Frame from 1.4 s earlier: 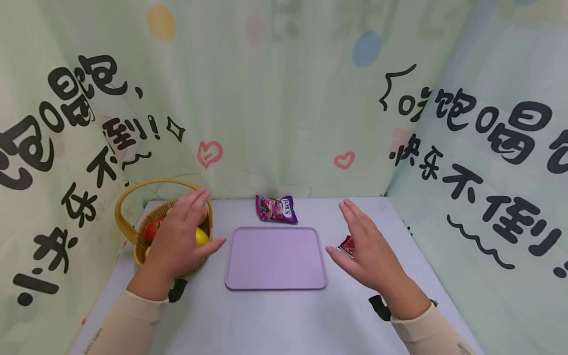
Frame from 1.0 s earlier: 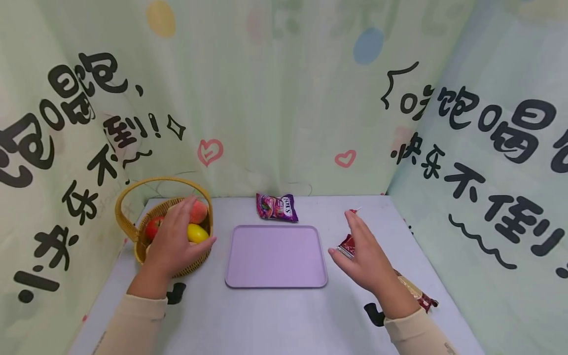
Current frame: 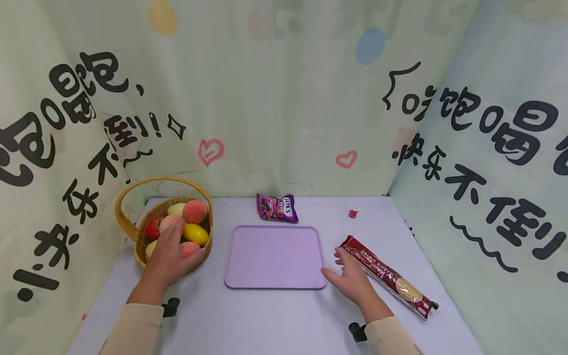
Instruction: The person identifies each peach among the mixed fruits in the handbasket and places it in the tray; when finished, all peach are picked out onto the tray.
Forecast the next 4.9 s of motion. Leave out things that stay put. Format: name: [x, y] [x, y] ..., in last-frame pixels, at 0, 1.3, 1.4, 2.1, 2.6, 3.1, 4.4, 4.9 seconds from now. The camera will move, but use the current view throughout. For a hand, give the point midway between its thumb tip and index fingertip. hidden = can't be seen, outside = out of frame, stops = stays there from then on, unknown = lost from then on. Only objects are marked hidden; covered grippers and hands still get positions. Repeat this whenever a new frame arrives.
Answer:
pink peach: [189, 251] [189, 251] [189, 251] [189, 251] [189, 250] [187, 250] [189, 233] [207, 230]
left hand: [204, 234] [201, 239] [202, 240] [203, 245] [205, 246] [203, 246] [204, 224] [222, 224]
right hand: [335, 255] [328, 269] stops

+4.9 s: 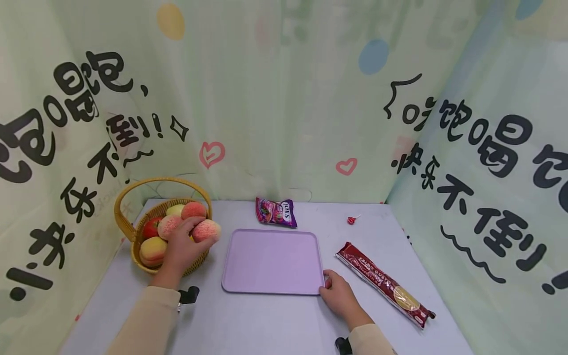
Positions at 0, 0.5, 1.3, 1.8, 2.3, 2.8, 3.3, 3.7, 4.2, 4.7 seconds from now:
pink peach: [206, 233] [227, 237] [241, 241] [243, 242] [248, 239] stops
left hand: [221, 226] [242, 230] [254, 235] [255, 236] [255, 236] [254, 234] [249, 235] [238, 229] [219, 221] [201, 213]

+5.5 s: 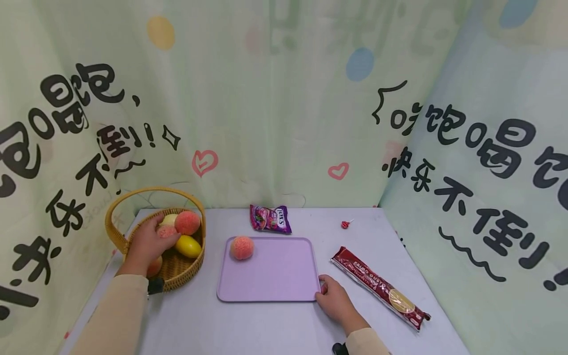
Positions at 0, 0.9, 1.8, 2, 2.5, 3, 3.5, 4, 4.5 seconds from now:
pink and cream peach: [165, 236] [165, 236] [162, 236] [163, 234] [165, 230] [171, 227] [180, 224] [200, 218] [225, 220]
left hand: [182, 223] [180, 230] [178, 229] [178, 228] [180, 223] [186, 222] [196, 218] [215, 211] [239, 214]

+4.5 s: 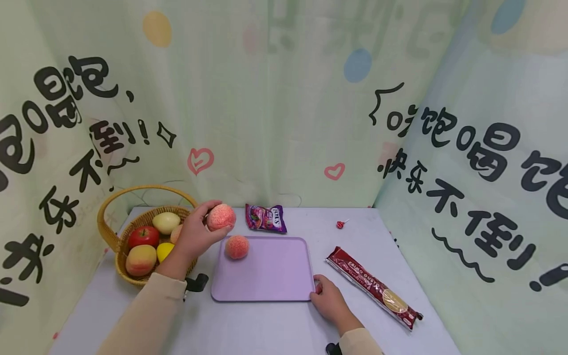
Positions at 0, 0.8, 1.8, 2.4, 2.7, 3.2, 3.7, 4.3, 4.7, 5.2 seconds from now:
pink and cream peach: [221, 219] [250, 229] [270, 241] [274, 246] [274, 247] [275, 250] [290, 259] stops
left hand: [235, 213] [264, 225] [283, 237] [287, 241] [287, 243] [287, 245] [288, 247] [289, 248] [281, 247] [267, 244]

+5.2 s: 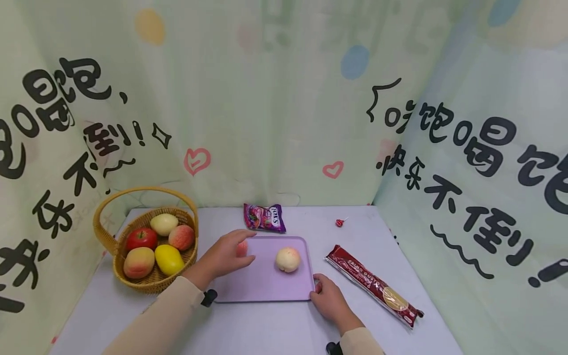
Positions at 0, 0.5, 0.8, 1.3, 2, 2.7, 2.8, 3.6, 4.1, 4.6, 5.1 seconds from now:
left hand: [265, 244] [245, 236] [230, 229] [211, 225] [198, 221] [197, 224] [197, 226] [195, 232] [193, 231] [193, 227] [194, 224]

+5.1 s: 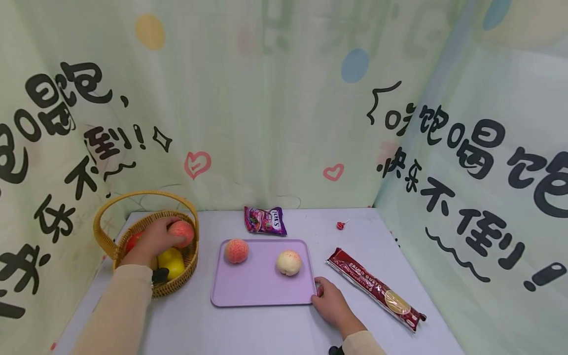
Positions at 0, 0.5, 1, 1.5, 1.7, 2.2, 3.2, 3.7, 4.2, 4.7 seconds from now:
deep pink peach: [181, 234] [183, 235] [198, 241] [217, 259] [221, 263] [226, 273] [226, 280] [224, 285] [223, 289] [223, 289]
left hand: [194, 227] [198, 228] [213, 234] [231, 253] [234, 258] [240, 268] [239, 274] [241, 274] [235, 266] [215, 258]

